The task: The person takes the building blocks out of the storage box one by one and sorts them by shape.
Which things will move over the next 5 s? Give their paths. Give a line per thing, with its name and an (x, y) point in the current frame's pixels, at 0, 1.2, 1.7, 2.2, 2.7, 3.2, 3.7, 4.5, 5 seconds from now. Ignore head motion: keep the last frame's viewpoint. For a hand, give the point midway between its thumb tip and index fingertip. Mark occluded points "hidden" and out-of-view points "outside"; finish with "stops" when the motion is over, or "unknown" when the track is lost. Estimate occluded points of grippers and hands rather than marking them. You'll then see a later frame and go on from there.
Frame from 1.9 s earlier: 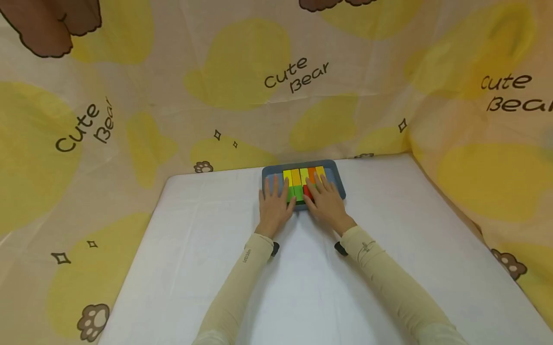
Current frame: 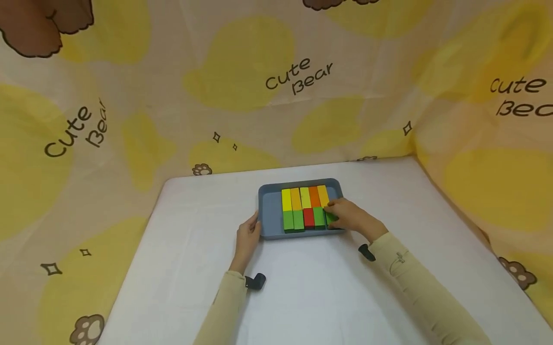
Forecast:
short green block: (331, 217) (353, 183) stops
short green block: (320, 218) (320, 218) (320, 218) (320, 218) (320, 218) (323, 209) (322, 211) (327, 203) (366, 176)
right hand: (323, 219) (349, 185) (347, 186) (349, 187) (343, 185) (314, 215) (312, 219) (322, 207) (364, 180)

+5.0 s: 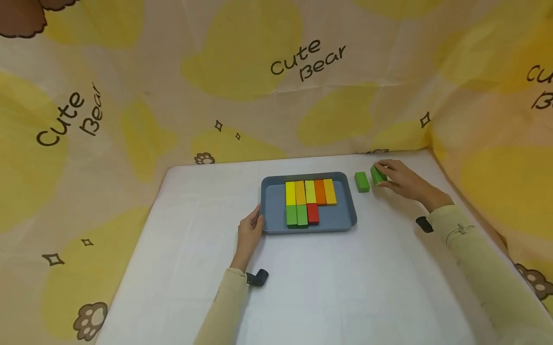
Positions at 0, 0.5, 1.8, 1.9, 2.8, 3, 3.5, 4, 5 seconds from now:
short red block: (313, 214) (313, 214) (313, 214) (313, 214) (313, 214) (314, 215) (314, 216) (315, 214) (377, 168)
right hand: (375, 176) (370, 179) (324, 198) (317, 203) (308, 215) (308, 214) (308, 214) (308, 213) (374, 170)

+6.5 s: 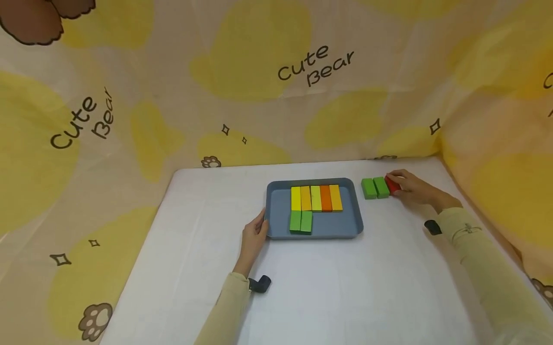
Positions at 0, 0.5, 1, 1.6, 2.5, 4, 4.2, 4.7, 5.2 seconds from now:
short green block: (306, 221) (306, 221) (306, 221) (307, 221) (308, 222) (407, 177) (407, 179) stops
right hand: (388, 185) (357, 179) (307, 212) (302, 219) (302, 223) (405, 179) (404, 182) stops

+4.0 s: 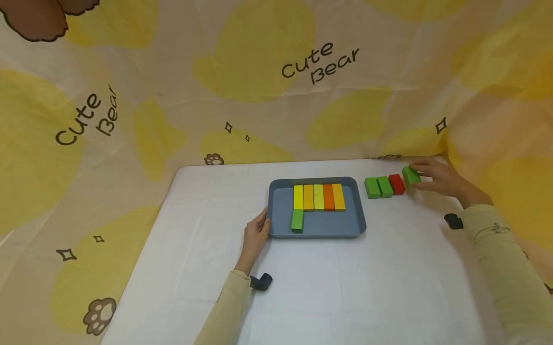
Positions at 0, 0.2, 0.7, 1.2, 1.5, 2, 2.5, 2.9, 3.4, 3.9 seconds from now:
short green block: (297, 220) (297, 220) (297, 220) (297, 220) (297, 220) (297, 220) (296, 220) (296, 219) (298, 220) (326, 198)
right hand: (409, 178) (408, 181) (406, 183) (405, 183) (406, 180) (369, 177) (297, 214) (289, 221) (291, 222) (319, 199)

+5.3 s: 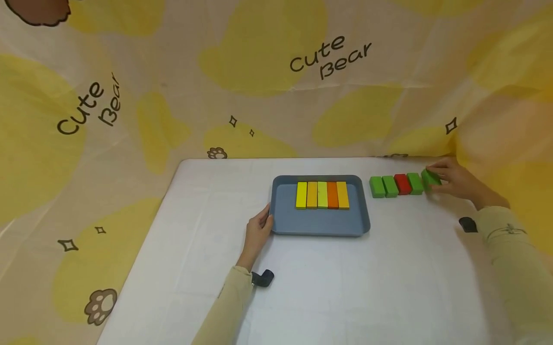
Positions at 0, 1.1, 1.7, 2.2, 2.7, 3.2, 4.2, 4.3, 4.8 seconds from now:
long golden-yellow block: (343, 195) (343, 195) (343, 195) (343, 195) (343, 197) (342, 197) (384, 209) (385, 211) (387, 214)
right hand: (426, 181) (423, 181) (370, 175) (334, 195) (336, 200) (336, 200) (380, 211) (380, 213) (379, 216)

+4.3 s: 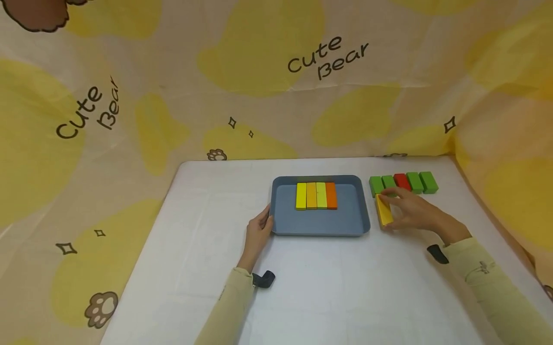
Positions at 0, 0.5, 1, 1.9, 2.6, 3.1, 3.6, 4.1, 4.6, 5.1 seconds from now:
long orange block: (331, 196) (331, 196) (331, 196) (331, 196) (331, 197) (333, 199) (334, 199) (350, 196) (392, 204) (399, 209)
right hand: (379, 213) (379, 216) (379, 215) (354, 199) (323, 199) (324, 200) (326, 200) (344, 195) (385, 204) (393, 211)

